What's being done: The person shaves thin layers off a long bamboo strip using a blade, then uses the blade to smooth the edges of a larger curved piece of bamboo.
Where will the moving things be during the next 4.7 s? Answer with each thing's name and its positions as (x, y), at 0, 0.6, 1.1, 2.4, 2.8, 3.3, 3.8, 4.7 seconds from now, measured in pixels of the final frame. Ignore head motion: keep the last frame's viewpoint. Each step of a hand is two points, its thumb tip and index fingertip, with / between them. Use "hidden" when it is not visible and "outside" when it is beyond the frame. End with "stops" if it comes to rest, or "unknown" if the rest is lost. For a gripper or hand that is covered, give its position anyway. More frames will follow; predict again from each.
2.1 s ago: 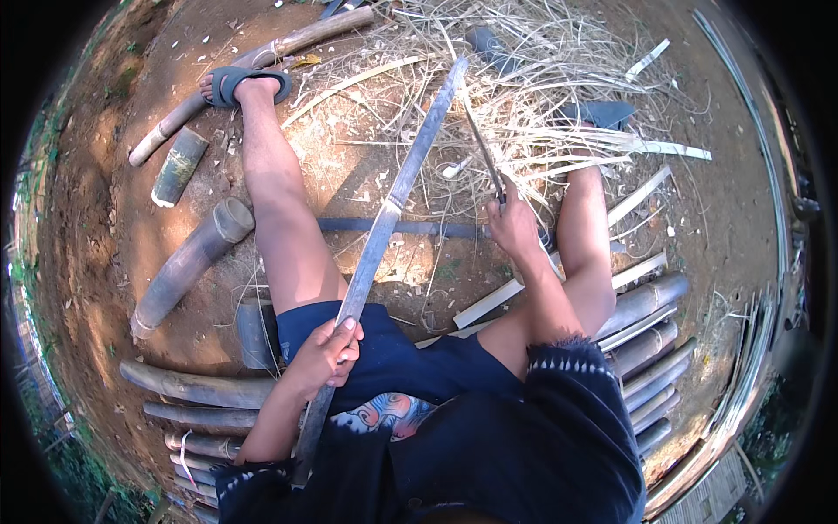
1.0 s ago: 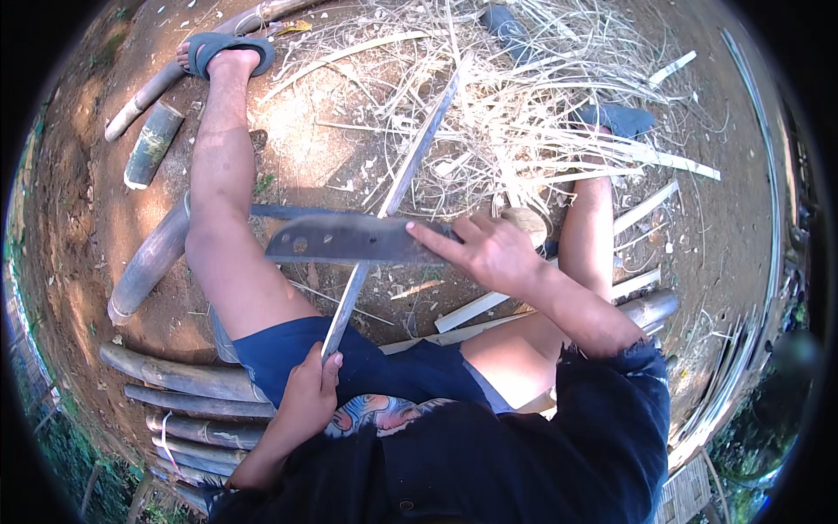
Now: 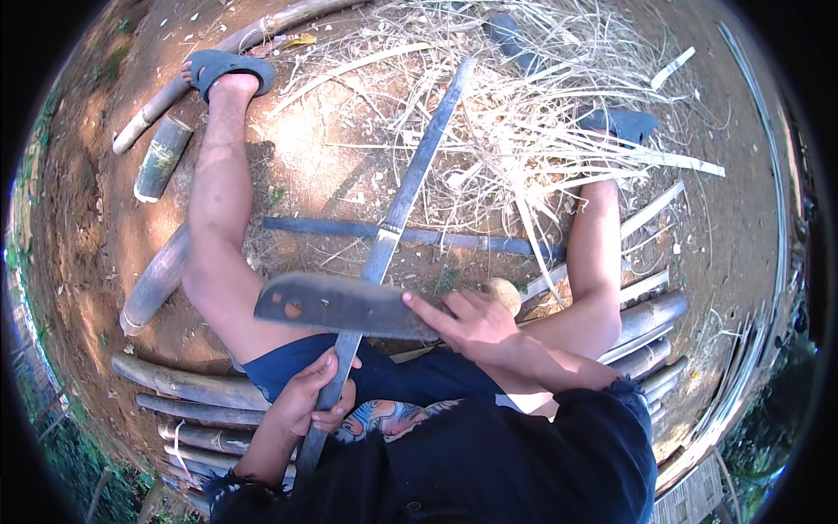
long split bamboo strip: (389, 233) (371, 266) (371, 250) (374, 269) (384, 227) (379, 223) (394, 238) (367, 267)
cleaver with holed blade and wooden handle: (367, 310) (480, 133) (358, 345) (363, 319) (392, 254) (492, 151) (383, 299) (476, 154)
left hand: (328, 356)/(356, 364) (310, 392)/(333, 399) (308, 374)/(331, 388) (350, 385)/(345, 407) (340, 389)/(338, 413) (320, 371)/(339, 395) (348, 334)/(365, 357) (310, 389)/(321, 413)
right hand: (446, 318)/(408, 299) (515, 177)/(507, 145) (439, 340)/(392, 320) (457, 261)/(416, 240) (456, 233)/(420, 228) (503, 201)/(509, 180) (461, 306)/(428, 281) (503, 200)/(500, 169)

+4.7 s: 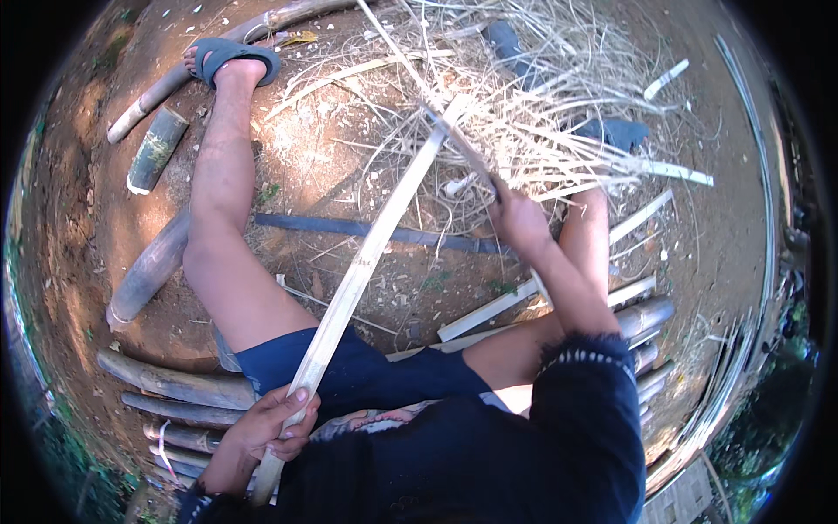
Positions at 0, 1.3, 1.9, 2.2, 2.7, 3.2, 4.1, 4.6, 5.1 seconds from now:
long split bamboo strip: (363, 265) (400, 260) (389, 264) (381, 261) (391, 252) (405, 232) (370, 278) (382, 256) (400, 280)
cleaver with holed blade and wooden handle: (471, 157) (396, 304) (412, 212) (454, 152) (466, 153) (526, 165) (395, 254) (443, 179) (508, 148)
left hand: (302, 387)/(314, 411) (358, 359)/(356, 383) (342, 384)/(342, 407) (330, 388)/(328, 410) (313, 418)/(315, 438) (327, 361)/(353, 376) (331, 352)/(347, 376) (317, 380)/(330, 405) (314, 425)/(331, 437)
right hand: (496, 203)/(494, 173) (467, 309)/(435, 281) (471, 249)/(457, 216) (486, 198)/(489, 185) (509, 182)/(510, 167) (502, 193)/(496, 200) (456, 269)/(467, 262) (479, 221)/(492, 212) (508, 182)/(518, 188)

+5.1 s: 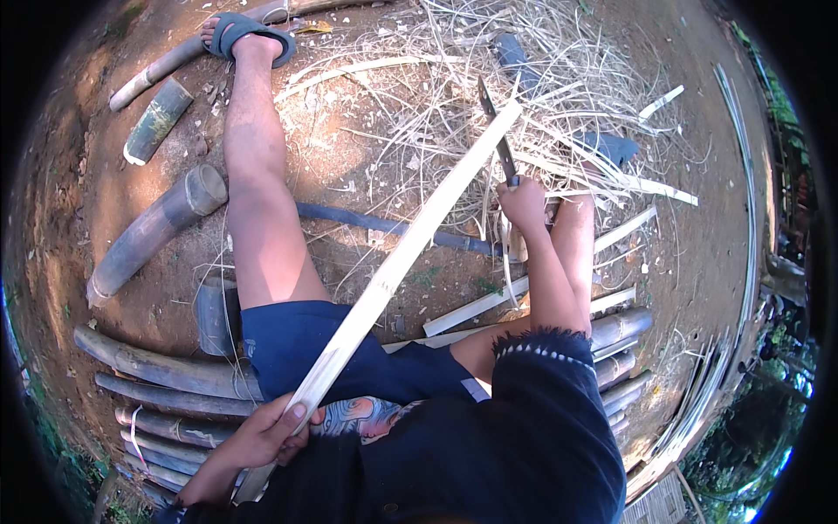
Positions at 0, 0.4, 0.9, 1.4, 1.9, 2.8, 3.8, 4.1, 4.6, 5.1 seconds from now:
long split bamboo strip: (395, 266) (381, 225) (394, 236) (385, 251) (384, 250) (355, 148) (387, 211) (391, 202) (389, 227) (391, 281)
cleaver with holed blade and wooden handle: (504, 153) (498, 251) (391, 256) (412, 228) (478, 169) (509, 189) (375, 263) (390, 240) (377, 286) (567, 168)
left hand: (300, 408)/(315, 423) (353, 300)/(361, 303) (357, 330)/(362, 333) (343, 341)/(354, 345) (316, 388)/(329, 394) (295, 328)/(272, 312) (323, 379)/(309, 362) (321, 389)/(309, 375) (325, 407)/(320, 393) (305, 438)/(303, 432)
right hand: (501, 186)/(511, 192) (488, 263)/(499, 256) (452, 282)/(467, 270) (463, 268)/(472, 255) (495, 212)/(509, 211) (476, 228)/(474, 247) (440, 294)/(456, 279) (467, 280)/(481, 266) (455, 291)/(477, 279) (556, 201)/(564, 211)

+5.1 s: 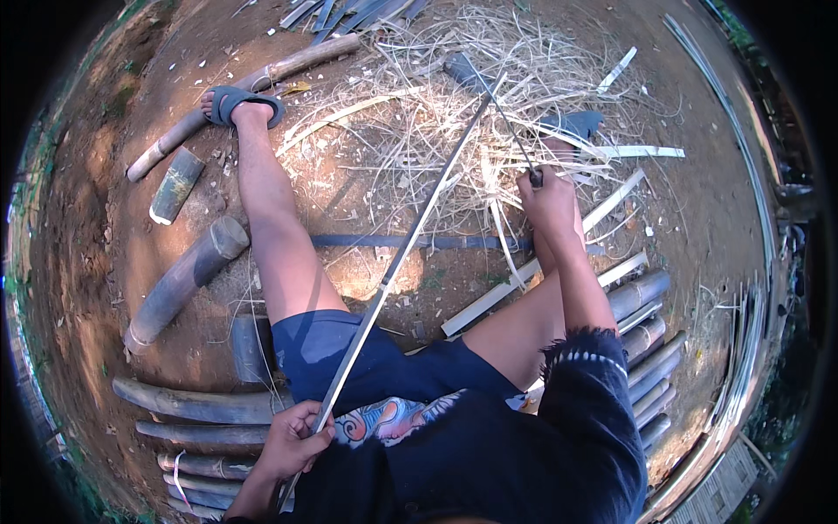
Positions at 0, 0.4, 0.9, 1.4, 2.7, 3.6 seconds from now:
long split bamboo strip: (390, 275) (370, 230) (369, 163) (366, 199) outside (328, 42)
cleaver with holed blade and wooden handle: (521, 147) (375, 293) (487, 152) (600, 66) (430, 155) (423, 200)
left hand: (333, 431)/(331, 424) (340, 374)/(346, 371) (305, 354)/(308, 348) (277, 394)/(273, 383) (407, 152)/(373, 151) unknown
right hand: (521, 178)/(532, 185) (445, 311)/(445, 283) (456, 217)/(467, 210) (537, 79)/(552, 87) (396, 272)/(405, 246) (433, 270)/(443, 254)

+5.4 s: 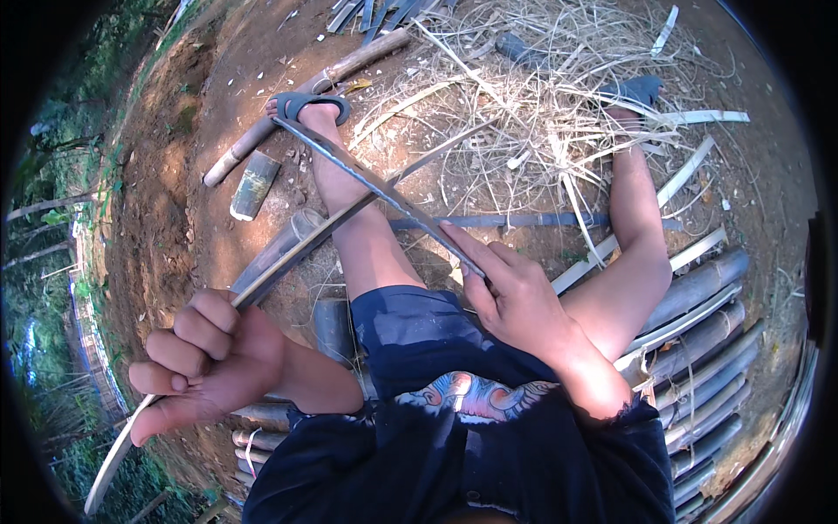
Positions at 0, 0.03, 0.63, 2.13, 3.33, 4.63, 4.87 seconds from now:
long split bamboo strip: (360, 203) (362, 203) (369, 185) (366, 184) (349, 215) (330, 268) (344, 268)
cleaver with holed blade and wooden handle: (406, 210) (414, 204) (376, 208) (519, 144) (512, 210) (401, 246) (420, 226)
left hand: (146, 443)/(183, 386) (146, 439)/(182, 384) (137, 428)/(173, 373) (169, 382)/(186, 367) (151, 381)/(159, 365) (185, 421)/(212, 404) (198, 435)/(225, 412)
right hand: (464, 287)/(444, 228) (466, 282)/(447, 224) (460, 248)/(433, 198) (534, 176)/(540, 173) (513, 226)/(510, 235) (462, 301)/(439, 253) (473, 274)/(462, 224)

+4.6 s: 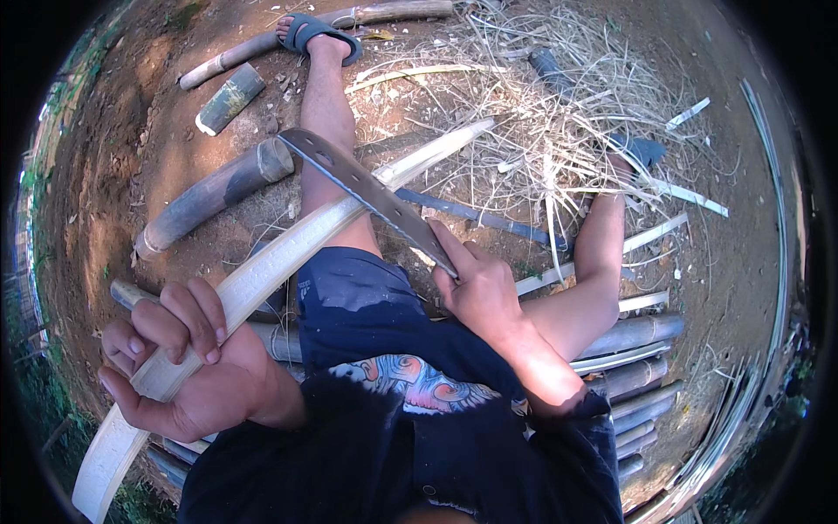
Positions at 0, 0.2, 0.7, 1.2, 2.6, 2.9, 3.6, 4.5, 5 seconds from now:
long split bamboo strip: (340, 212) (357, 217) (394, 207) (400, 183) (325, 182) (338, 190) (380, 214) (363, 215) (350, 222)
cleaver with holed blade and wooden handle: (390, 210) (411, 195) (450, 184) (485, 156) (518, 154) (525, 175) (273, 345) (485, 189) (504, 180)
left hand: (109, 383)/(149, 365) (126, 406)/(165, 378) (156, 438)/(185, 403) (128, 422)/(152, 388) (72, 356)/(81, 350) unknown
right hand: (434, 286)/(430, 230) (449, 261)/(457, 208) (473, 237)/(479, 198) (501, 197)/(504, 171) (521, 175)/(522, 185) (521, 206)/(517, 216) (386, 391)/(367, 341) (480, 243)/(487, 208) (504, 213)/(509, 214)

